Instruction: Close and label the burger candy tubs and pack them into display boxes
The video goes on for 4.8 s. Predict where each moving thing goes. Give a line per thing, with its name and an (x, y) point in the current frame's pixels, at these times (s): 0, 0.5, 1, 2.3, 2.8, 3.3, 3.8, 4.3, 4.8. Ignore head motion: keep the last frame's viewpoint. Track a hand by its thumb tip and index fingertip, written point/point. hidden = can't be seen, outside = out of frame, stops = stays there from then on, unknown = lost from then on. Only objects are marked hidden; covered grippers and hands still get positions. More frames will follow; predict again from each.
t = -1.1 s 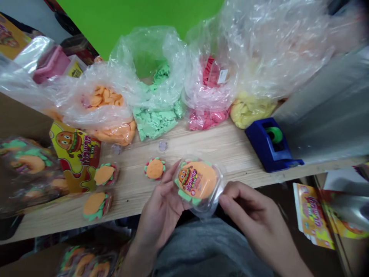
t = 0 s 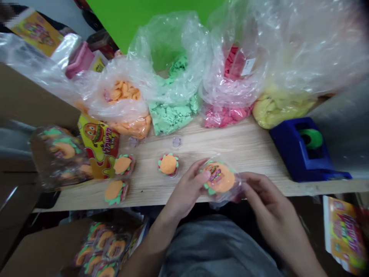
burger candy in clear plastic tub: (220, 181) (241, 141) (244, 136) stops
burger candy in clear plastic tub: (168, 165) (168, 165) (205, 176) (206, 176) (200, 172) (198, 169) (196, 180) (197, 191) (209, 199)
left hand: (212, 172)/(211, 159) (168, 139)/(168, 137) (189, 163)/(187, 148) (195, 193)/(189, 177) (188, 183)/(186, 175) (182, 176)/(183, 172) (175, 177)/(178, 179) (175, 192)/(173, 194) (176, 200)/(173, 194)
right hand: (242, 187)/(237, 180) (259, 146)/(263, 144) (217, 189)/(214, 169) (217, 184)/(221, 169) (208, 185)/(214, 171) (207, 185)/(214, 173) (211, 199)/(217, 169) (220, 198)/(220, 178) (229, 205)/(226, 202)

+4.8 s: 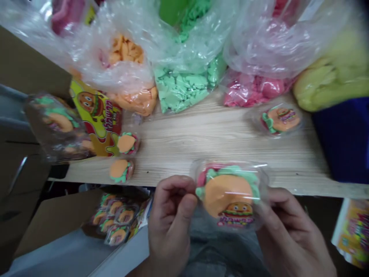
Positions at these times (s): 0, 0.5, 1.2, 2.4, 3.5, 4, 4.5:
burger candy in clear plastic tub: (230, 195) (235, 202) (221, 162) (221, 156) (223, 155) (223, 155) (222, 164)
left hand: (190, 195)/(185, 187) (190, 214)/(191, 180) (212, 177)/(209, 159) (223, 167)/(212, 146) (207, 146)/(203, 127) (220, 166)/(221, 140) (214, 180)/(223, 168)
right hand: (257, 206)/(252, 201) (260, 212)/(252, 207) (248, 169)/(238, 157) (239, 165)/(231, 155) (228, 173)/(223, 158) (230, 180)/(226, 165) (244, 183)/(246, 183)

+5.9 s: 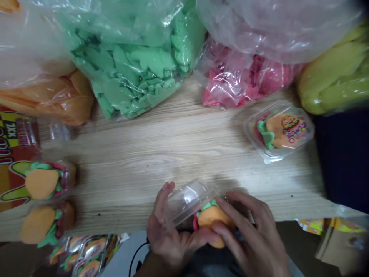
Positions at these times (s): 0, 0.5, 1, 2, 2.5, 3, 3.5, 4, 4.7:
burger candy in clear plastic tub: (211, 221) (212, 223) (210, 230) (206, 224) (207, 224) outside outside hidden outside
right hand: (223, 222)/(220, 203) (218, 217)/(213, 209) (222, 219)/(217, 207) (240, 244)/(234, 230) (237, 233)/(229, 213) (254, 270)/(247, 253) outside unknown

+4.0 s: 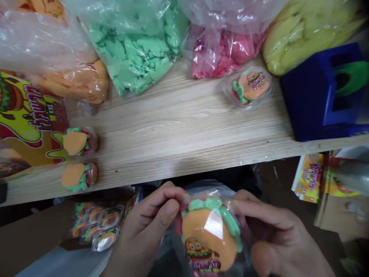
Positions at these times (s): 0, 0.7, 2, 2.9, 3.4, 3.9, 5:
burger candy in clear plastic tub: (210, 237) (203, 230) (227, 215) (231, 215) (229, 208) (233, 211) (227, 200)
left hand: (178, 201)/(187, 206) (195, 233)/(205, 229) (217, 256)/(205, 184) (224, 248)/(226, 217) (218, 226)/(222, 199) unknown
right hand: outside/(235, 209) (216, 226)/(212, 226) (255, 183)/(227, 169) (253, 194)/(238, 172) (266, 194)/(245, 164) (270, 192)/(251, 166) (265, 169)/(233, 160)

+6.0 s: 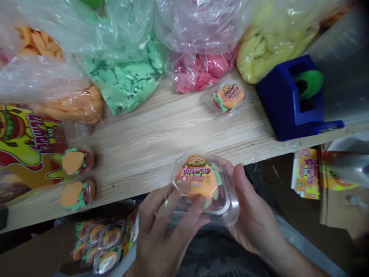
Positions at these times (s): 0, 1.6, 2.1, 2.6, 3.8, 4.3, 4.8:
burger candy in clear plastic tub: (202, 189) (192, 204) (201, 203) (196, 195) (191, 207) (203, 220) (199, 211)
right hand: (235, 163)/(214, 161) (221, 178)/(209, 173) (223, 174)/(210, 168) (221, 172)/(209, 163) (229, 201)/(208, 167) (234, 197)/(212, 190) (214, 202)/(205, 204)

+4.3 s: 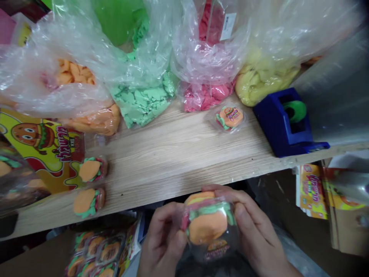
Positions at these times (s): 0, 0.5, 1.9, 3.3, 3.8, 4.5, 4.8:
burger candy in clear plastic tub: (209, 225) (204, 222) (211, 232) (227, 214) (204, 216) (210, 217) (231, 212)
right hand: (235, 206)/(216, 199) (218, 214)/(209, 215) (226, 228)/(220, 221) (249, 203)/(242, 198) (219, 203)/(214, 200) (215, 203)/(216, 210) (250, 191)/(242, 192)

